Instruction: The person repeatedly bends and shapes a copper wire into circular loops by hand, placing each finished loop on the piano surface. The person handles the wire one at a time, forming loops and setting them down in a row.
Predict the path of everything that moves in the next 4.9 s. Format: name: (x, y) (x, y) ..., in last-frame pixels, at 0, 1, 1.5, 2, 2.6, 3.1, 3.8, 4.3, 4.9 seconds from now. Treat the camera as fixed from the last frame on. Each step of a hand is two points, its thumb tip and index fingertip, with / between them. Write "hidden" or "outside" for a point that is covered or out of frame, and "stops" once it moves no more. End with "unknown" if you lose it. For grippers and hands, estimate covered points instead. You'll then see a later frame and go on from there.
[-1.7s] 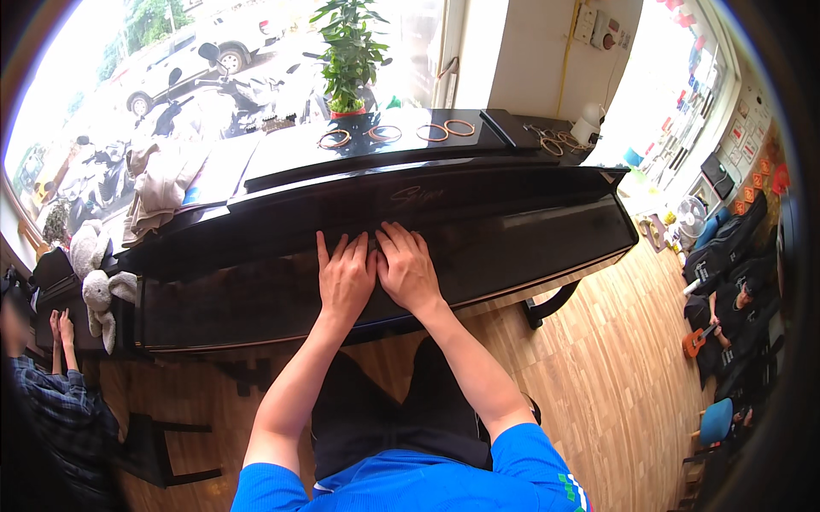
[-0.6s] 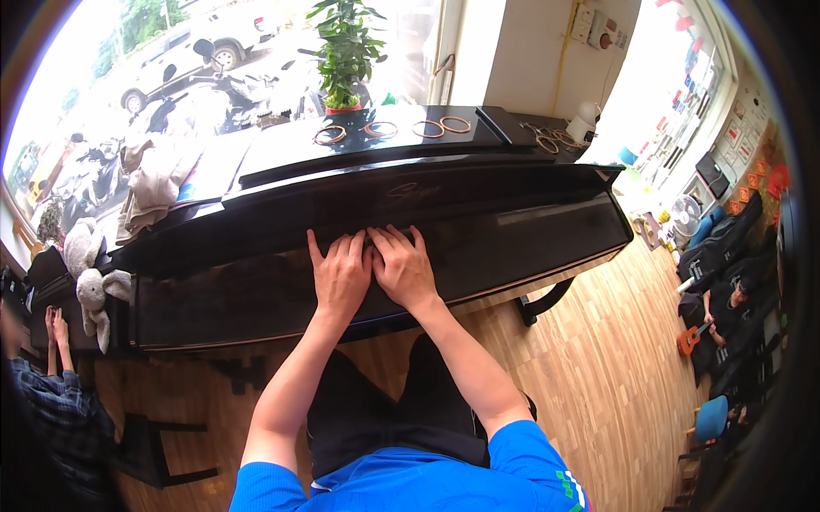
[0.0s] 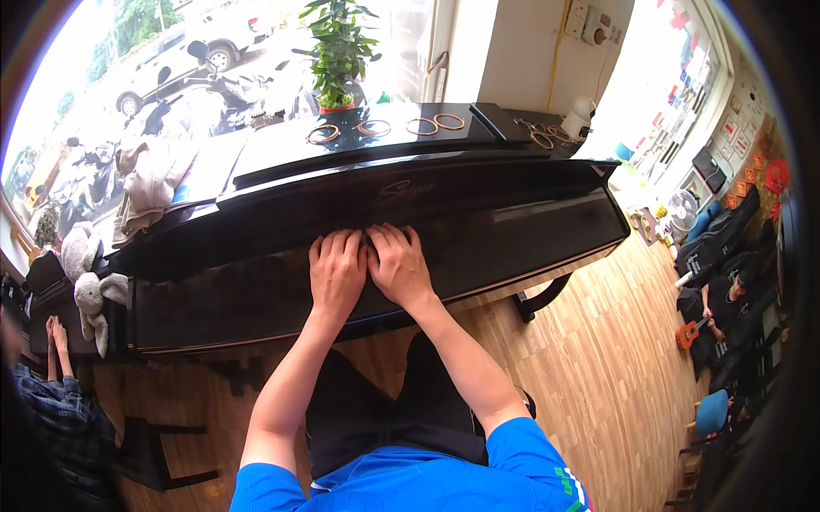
copper wire: (323, 133) (323, 133) (323, 133) (323, 133) (323, 133) (323, 133) (313, 121) (305, 113) (367, 240)
left hand: (362, 248)/(358, 237) (363, 248)/(358, 236) (363, 249)/(359, 240) (362, 249)/(357, 239) (363, 249)/(359, 242) (363, 248)/(358, 235) (338, 125)/(313, 98) (326, 125)/(298, 103) (379, 250)/(354, 223)
right hand: (373, 251)/(372, 231) (373, 251)/(374, 233) (372, 249)/(374, 234) (373, 249)/(374, 236) (373, 249)/(373, 236) (373, 249)/(374, 236) (370, 250)/(372, 243) (368, 247)/(371, 245) (388, 222)/(380, 226)

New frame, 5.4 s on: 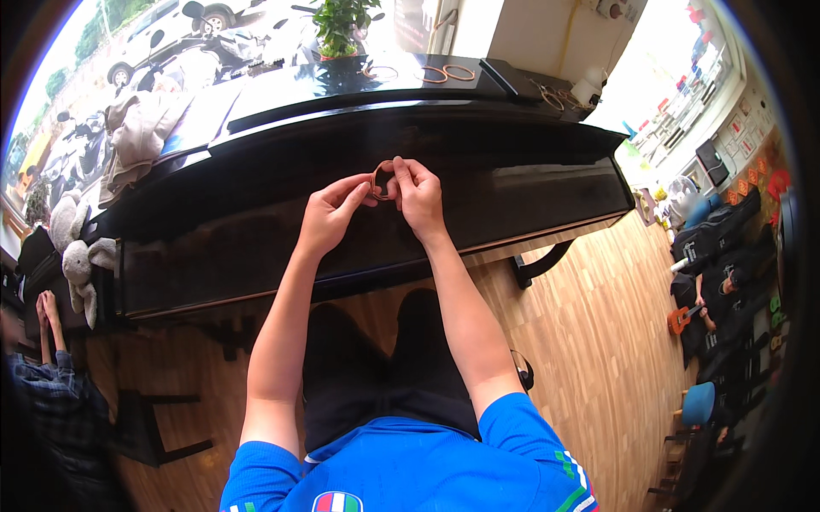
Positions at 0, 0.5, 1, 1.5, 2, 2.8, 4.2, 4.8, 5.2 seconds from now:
copper wire: (387, 180) (383, 184) (365, 186) (361, 184) (363, 183) (365, 177) (360, 186) stops
left hand: (368, 187)/(372, 177) (373, 199)/(374, 185) (354, 183)/(349, 164) (351, 179)/(347, 166) (351, 179)/(349, 168) (351, 178)/(347, 169) (345, 174)/(350, 170) (372, 201)/(358, 166) (361, 188)/(346, 165)
right hand: (396, 158)/(383, 170) (387, 165)/(376, 177) (378, 175)/(370, 171) (381, 176)/(375, 163) (381, 176)/(376, 165) (382, 172)/(376, 168) (374, 179)/(367, 178) (385, 172)/(377, 175) (380, 174)/(374, 177)

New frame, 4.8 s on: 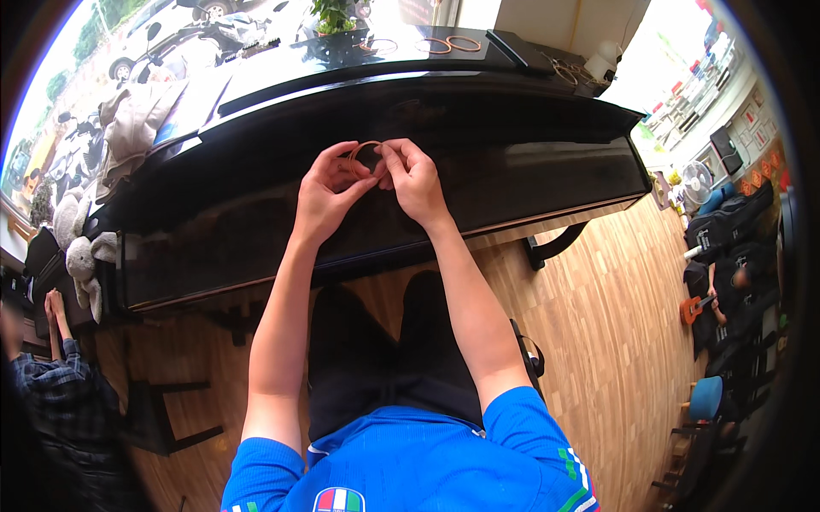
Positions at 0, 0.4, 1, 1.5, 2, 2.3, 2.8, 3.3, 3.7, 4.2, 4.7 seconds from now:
copper wire: (366, 161) (360, 165) (362, 178) (369, 188) (362, 184) (383, 191) (378, 179) (384, 196) (402, 154) (347, 214) (327, 286)
left hand: (372, 181)/(358, 144) (361, 167)/(345, 144) (354, 161)/(348, 142) (357, 162)/(364, 162) (346, 156)/(355, 146) (334, 152)/(364, 150) (326, 152)/(359, 153) (338, 194)/(332, 221) (294, 186)/(302, 219) (163, 252)/(176, 272) (116, 296)/(126, 296)
right hand: (386, 149)/(378, 153) (381, 152)/(375, 155) (371, 165)/(369, 157) (368, 174)/(374, 173) (377, 165)/(373, 143) (385, 161)/(379, 139) (419, 159)/(404, 156) (463, 157)/(469, 182) (498, 139)/(484, 157) (529, 184)/(528, 206) (546, 263)/(549, 278)

